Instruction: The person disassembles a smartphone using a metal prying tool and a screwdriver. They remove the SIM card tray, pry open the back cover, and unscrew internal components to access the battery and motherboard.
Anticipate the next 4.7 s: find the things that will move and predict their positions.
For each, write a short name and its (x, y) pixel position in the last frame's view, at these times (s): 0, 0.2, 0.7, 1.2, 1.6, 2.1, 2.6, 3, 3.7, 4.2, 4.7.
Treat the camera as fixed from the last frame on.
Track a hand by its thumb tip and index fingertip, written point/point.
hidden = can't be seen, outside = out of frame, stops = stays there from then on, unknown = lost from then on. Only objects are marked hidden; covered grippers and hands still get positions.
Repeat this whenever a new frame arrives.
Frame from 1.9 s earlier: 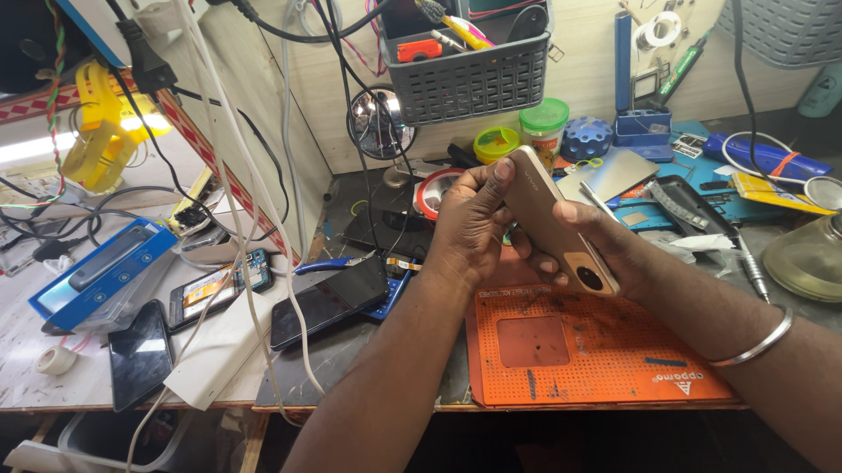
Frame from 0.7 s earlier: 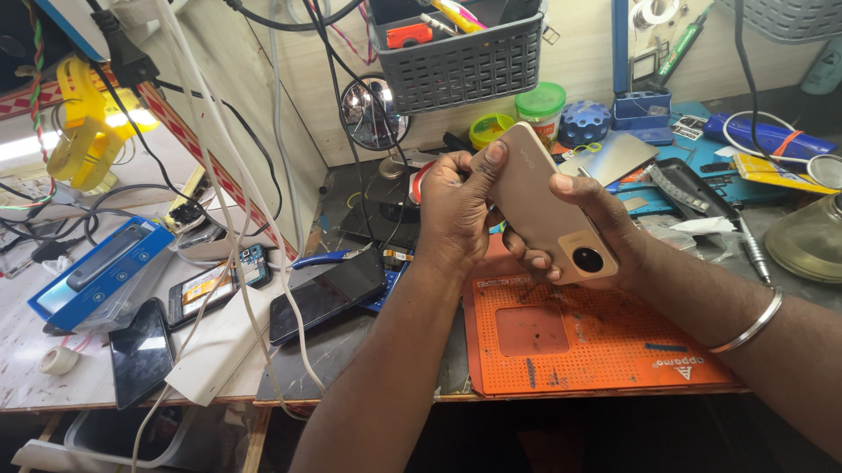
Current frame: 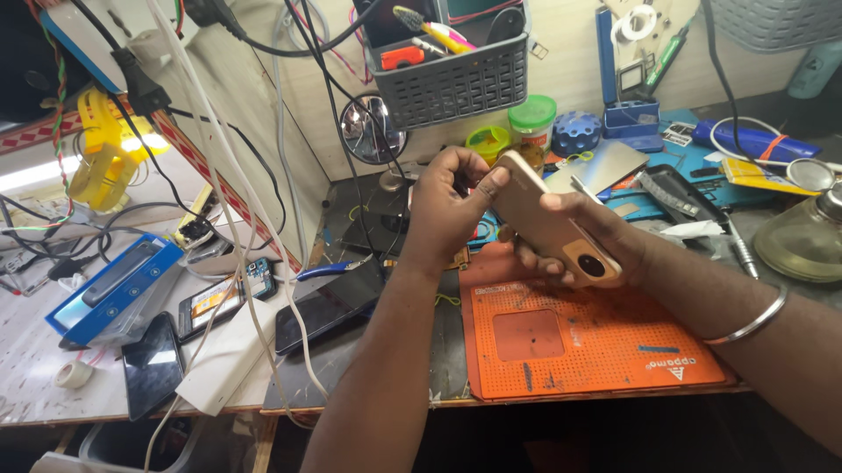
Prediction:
smartphone body with battery: (553, 218) (555, 219) (558, 219) (562, 218) (565, 222) (567, 223) (569, 226) (579, 222) (584, 220) (580, 231) (593, 235)
gold phone back cover: (551, 221) (552, 224) (556, 227) (560, 226) (564, 230) (566, 231) (568, 235) (577, 235) (583, 230) (582, 235) (598, 240)
left hand: (506, 174)/(482, 173) (520, 195)/(483, 176) (526, 206)/(483, 182) (523, 194)/(489, 183) (525, 197)/(490, 186) (529, 195)/(493, 186) (534, 214)/(487, 189) (548, 221)/(502, 191) (545, 222)/(514, 196) (594, 256)/(545, 208) (614, 269)/(575, 222)
right hand: (552, 197)/(510, 234) (552, 211)/(515, 235) (555, 213)/(520, 243) (554, 211)/(522, 246) (559, 211)/(521, 249) (560, 209)/(521, 250) (559, 214)/(526, 253) (567, 218)/(535, 251) (559, 189)/(547, 254) (557, 166)/(568, 248) (555, 168)/(543, 228)

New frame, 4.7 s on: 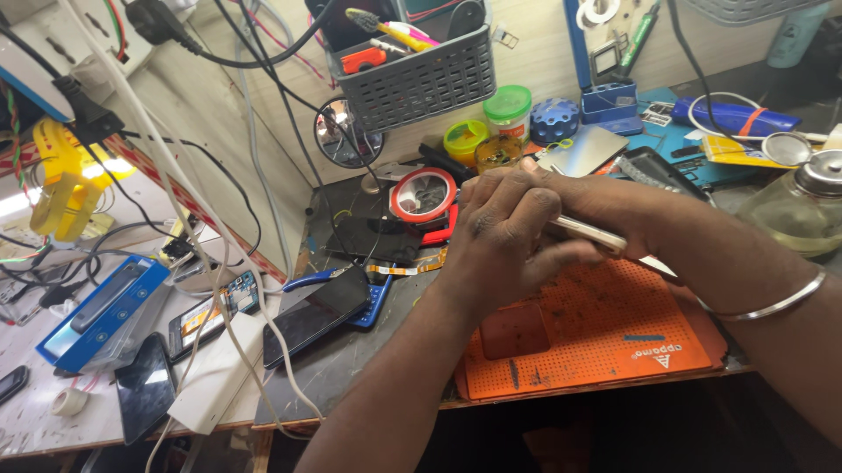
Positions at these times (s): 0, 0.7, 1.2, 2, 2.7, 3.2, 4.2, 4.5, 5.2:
smartphone body with battery: (574, 226) (602, 252) (574, 250) (496, 162) (504, 179) (505, 180) (503, 195) (510, 198) (499, 207)
gold phone back cover: (579, 231) (607, 256) (575, 269) (505, 162) (511, 179) (522, 177) (507, 193) (516, 197) (524, 187)
left hand: (594, 261)/(551, 216) (615, 264)/(592, 247) (555, 283)/(530, 200) (491, 180)/(516, 169) (503, 195)/(529, 182) (502, 192)/(531, 186) (508, 188)/(487, 135) (516, 195)/(492, 137) (491, 191)/(513, 163)
right hand: (532, 159)/(525, 222) (524, 168)/(515, 229) (540, 231)/(550, 244) (499, 214)/(520, 140) (513, 221)/(518, 132) (537, 206)/(501, 157) (510, 205)/(500, 162) (522, 220)/(514, 162) (528, 190)/(504, 180)

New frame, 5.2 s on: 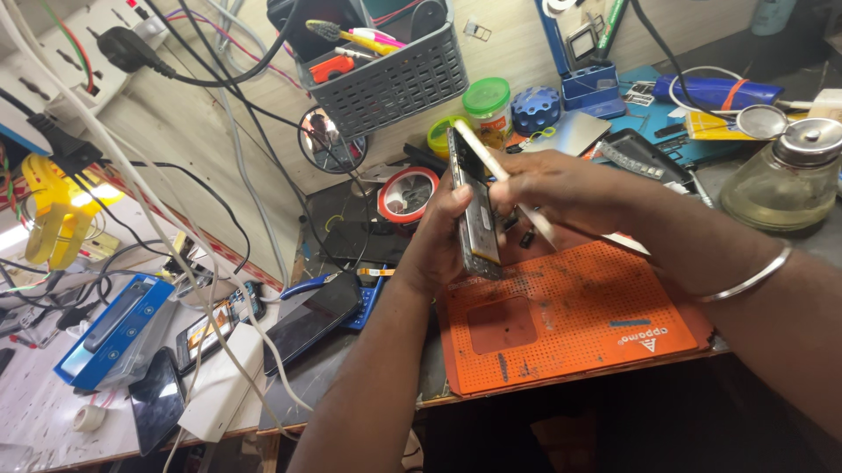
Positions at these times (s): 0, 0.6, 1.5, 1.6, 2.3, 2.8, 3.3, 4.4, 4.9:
smartphone body with battery: (474, 205) (395, 199) (405, 212) (408, 212) (404, 208) (405, 230) (447, 308) (465, 300) (466, 300)
gold phone back cover: (507, 181) (536, 268) (514, 290) stops
silver precision screwdriver: (701, 189) hidden hidden hidden (514, 185) (494, 173) (555, 216) (520, 260) (521, 261)
left hand: (460, 191)/(488, 159) (356, 175)/(412, 124) (364, 179)/(425, 160) (371, 180)/(432, 162) (379, 176)/(428, 183) (376, 171)/(436, 160) (471, 215)/(505, 253) (468, 202)/(519, 251) (469, 202)/(518, 251)
right hand: (500, 187)/(482, 176) (520, 235)/(510, 223) (661, 240)/(676, 217) (669, 226)/(683, 212) (548, 213)/(549, 196) (526, 187)/(527, 156) (589, 227)/(614, 185) (572, 264)/(590, 248) (572, 266)/(588, 251)

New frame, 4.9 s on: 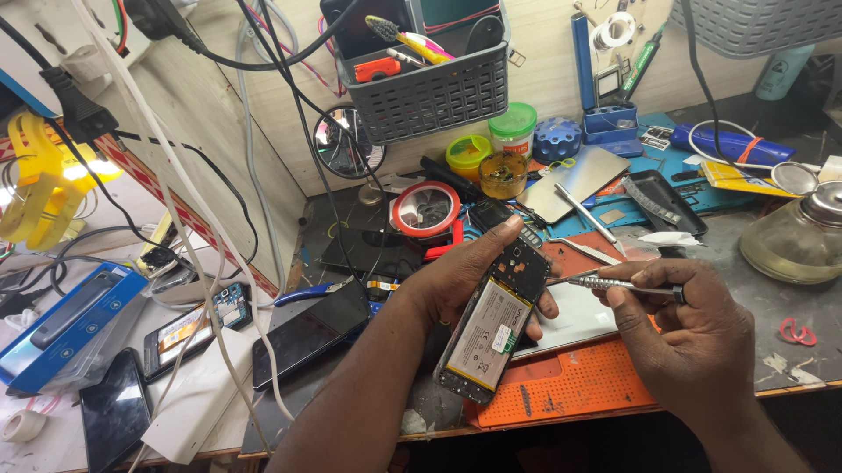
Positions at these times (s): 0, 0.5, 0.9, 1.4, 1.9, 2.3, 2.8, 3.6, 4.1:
silver precision screwdriver: (620, 285) (616, 291) (604, 287) (610, 297) (609, 295) (619, 292) (618, 294) (628, 298) (630, 309)
left hand: (510, 217)/(552, 273) (519, 221)/(552, 270) (522, 220)/(554, 270) (521, 221)/(552, 270) (524, 220)/(554, 272) (525, 221)/(555, 269) (532, 226)/(557, 274) stops
right hand: (619, 294)/(639, 280) (613, 294)/(618, 267) (606, 301)/(610, 267) (595, 307)/(606, 273) (610, 304)/(603, 284) (617, 306)/(624, 267) (620, 297)/(634, 250) (620, 319)/(634, 265) (636, 327)/(639, 307)

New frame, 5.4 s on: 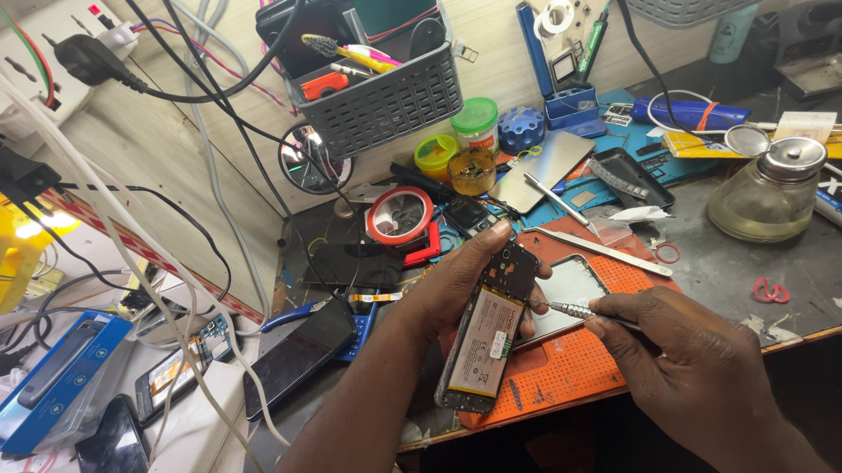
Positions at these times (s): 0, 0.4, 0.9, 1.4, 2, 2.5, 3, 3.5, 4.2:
silver precision screwdriver: (589, 314) (588, 312) (587, 314) (578, 307) (584, 304) (593, 304) (586, 306) (572, 303) (574, 302)
right hand: (596, 330)/(598, 307) (597, 332)/(597, 302) (594, 333)/(593, 307) (579, 337)/(586, 282) (579, 320)/(586, 267) (602, 321)/(601, 298) (594, 321)/(604, 296) (576, 316)/(584, 294) (579, 318)/(579, 287)

